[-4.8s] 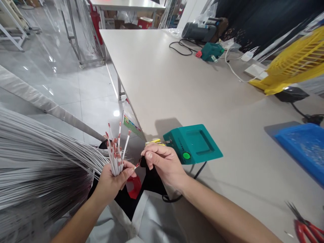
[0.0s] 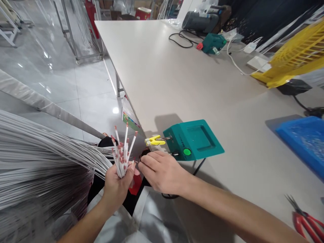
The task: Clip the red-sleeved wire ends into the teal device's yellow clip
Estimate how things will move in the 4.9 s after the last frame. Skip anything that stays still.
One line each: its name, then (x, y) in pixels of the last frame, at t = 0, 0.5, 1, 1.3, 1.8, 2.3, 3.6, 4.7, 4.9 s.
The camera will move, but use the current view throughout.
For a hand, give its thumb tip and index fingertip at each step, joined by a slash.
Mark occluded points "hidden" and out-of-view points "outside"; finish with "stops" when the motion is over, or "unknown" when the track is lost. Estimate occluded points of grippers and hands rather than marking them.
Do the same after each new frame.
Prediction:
bundle of white wires with red-sleeved ends: (122, 161) (128, 163) (126, 146) (127, 140) (134, 140) (129, 144) (126, 159) (128, 159) (117, 154)
left hand: (133, 164)/(134, 173) (138, 170)/(136, 176) (140, 152)/(138, 143) (144, 147)/(140, 137) (150, 146)/(144, 138) (144, 150)/(139, 141) (138, 168)/(132, 178) (134, 170)/(128, 181) (129, 161)/(125, 172)
right hand: (143, 169)/(142, 169) (140, 168)/(141, 170) (161, 142)/(157, 137) (161, 140)/(163, 141) (160, 142)/(160, 138) (156, 150)/(154, 133) (132, 163)/(130, 165) (139, 170)/(135, 169) (138, 171)/(133, 169)

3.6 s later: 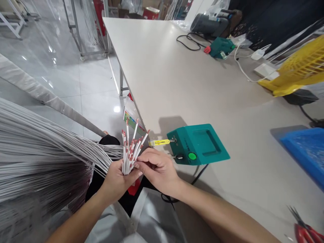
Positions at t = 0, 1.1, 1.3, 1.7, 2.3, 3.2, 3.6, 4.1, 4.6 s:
bundle of white wires with red-sleeved ends: (129, 159) (131, 159) (119, 152) (124, 160) (115, 161) (118, 169) (114, 166) (125, 169) (124, 153)
left hand: (141, 168)/(134, 178) (136, 170)/(130, 181) (132, 161)/(127, 171) (137, 168)/(136, 176) (135, 169)/(136, 172) (134, 168)/(138, 172) (131, 164)/(133, 168) (136, 172)/(136, 181) (137, 157)/(136, 149)
right hand: (136, 164)/(133, 165) (142, 171)/(138, 170) (141, 172)/(135, 169) (143, 164)/(138, 166) (137, 164)/(135, 167) (137, 165)/(138, 172) (142, 164)/(143, 176) (139, 173)/(141, 173) (167, 145)/(161, 138)

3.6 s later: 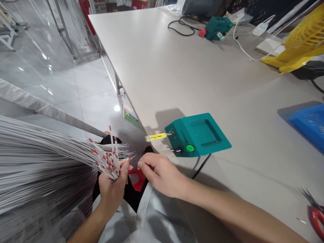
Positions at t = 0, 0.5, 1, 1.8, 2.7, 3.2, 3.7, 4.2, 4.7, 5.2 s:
bundle of white wires with red-sleeved ends: (112, 166) (124, 168) (121, 153) (131, 138) (126, 144) (118, 153) (114, 156) (116, 160) (123, 163) (113, 162)
left hand: (129, 163)/(132, 167) (135, 170)/(136, 179) (134, 155)/(134, 147) (147, 143)/(142, 134) (140, 147)/(138, 140) (135, 155)/(136, 157) (130, 155)/(133, 157) (132, 164)/(135, 167) (136, 166)/(138, 170) (130, 160)/(132, 157)
right hand: (140, 162)/(142, 173) (138, 171)/(140, 170) (162, 140)/(157, 133) (161, 138)/(163, 138) (154, 148)/(152, 130) (143, 153)/(138, 153) (143, 154)/(138, 150) (137, 167)/(133, 167) (138, 157)/(138, 162) (133, 166)/(133, 175)

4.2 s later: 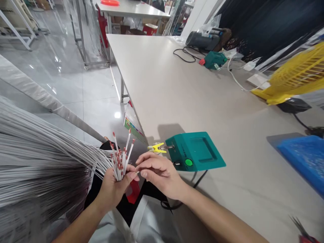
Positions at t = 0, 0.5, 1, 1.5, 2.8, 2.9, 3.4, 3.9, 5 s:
bundle of white wires with red-sleeved ends: (119, 165) (125, 169) (116, 167) (126, 166) (114, 168) (114, 167) (117, 167) (120, 170) (124, 156)
left hand: (135, 171)/(137, 174) (138, 173)/(139, 178) (133, 167)/(135, 164) (138, 171)/(139, 173) (134, 177)/(133, 182) (133, 174)/(134, 180) (134, 172)/(136, 177) (136, 174)/(137, 183) (138, 162)/(136, 151)
right hand: (142, 173)/(137, 173) (143, 164)/(141, 169) (136, 172)/(134, 182) (140, 168)/(137, 171) (135, 175)/(134, 178) (134, 173)/(134, 177) (138, 168)/(135, 173) (140, 173)/(140, 175) (164, 151)/(160, 143)

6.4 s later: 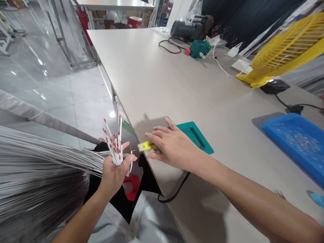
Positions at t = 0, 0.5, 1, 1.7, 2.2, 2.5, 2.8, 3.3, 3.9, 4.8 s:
bundle of white wires with red-sleeved ends: (116, 151) (104, 163) (108, 171) (85, 167) (100, 166) (110, 168) (103, 168) (111, 170) (101, 168) (103, 166)
left hand: (133, 155)/(130, 147) (124, 167)/(123, 169) (126, 175)/(131, 177) (105, 157)/(108, 154) (119, 166)/(121, 163) (128, 169)/(128, 169) (122, 168)/(124, 175) (125, 173)/(124, 183) (120, 170)/(122, 176) (122, 170)/(123, 169)
right hand: (147, 154)/(146, 138) (124, 168)/(122, 167) (134, 160)/(130, 160) (131, 162)/(130, 167) (128, 168)/(124, 170) (127, 164)/(127, 168) (128, 163)/(126, 170) (130, 171)/(123, 172) (122, 166)/(123, 171) (126, 163)/(123, 165)

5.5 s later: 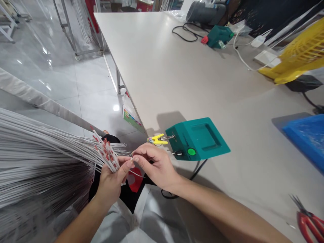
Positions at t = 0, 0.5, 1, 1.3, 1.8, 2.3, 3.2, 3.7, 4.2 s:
bundle of white wires with red-sleeved ends: (110, 157) (107, 159) (106, 159) (112, 160) (113, 168) (114, 164) (113, 161) (107, 161) (108, 162)
left hand: (130, 161)/(130, 161) (128, 160)/(129, 163) (127, 160)/(129, 160) (131, 164)/(133, 169) (133, 167)/(134, 167) (136, 167)/(136, 168) (133, 163)/(133, 164) (129, 162)/(129, 163) (129, 164)/(130, 164)
right hand: (137, 156)/(135, 158) (139, 158)/(137, 156) (139, 158)/(135, 162) (138, 163)/(133, 166) (135, 167)/(139, 174) (140, 163)/(137, 171) (142, 160)/(140, 161) (142, 158)/(140, 163) (138, 159)/(137, 164)

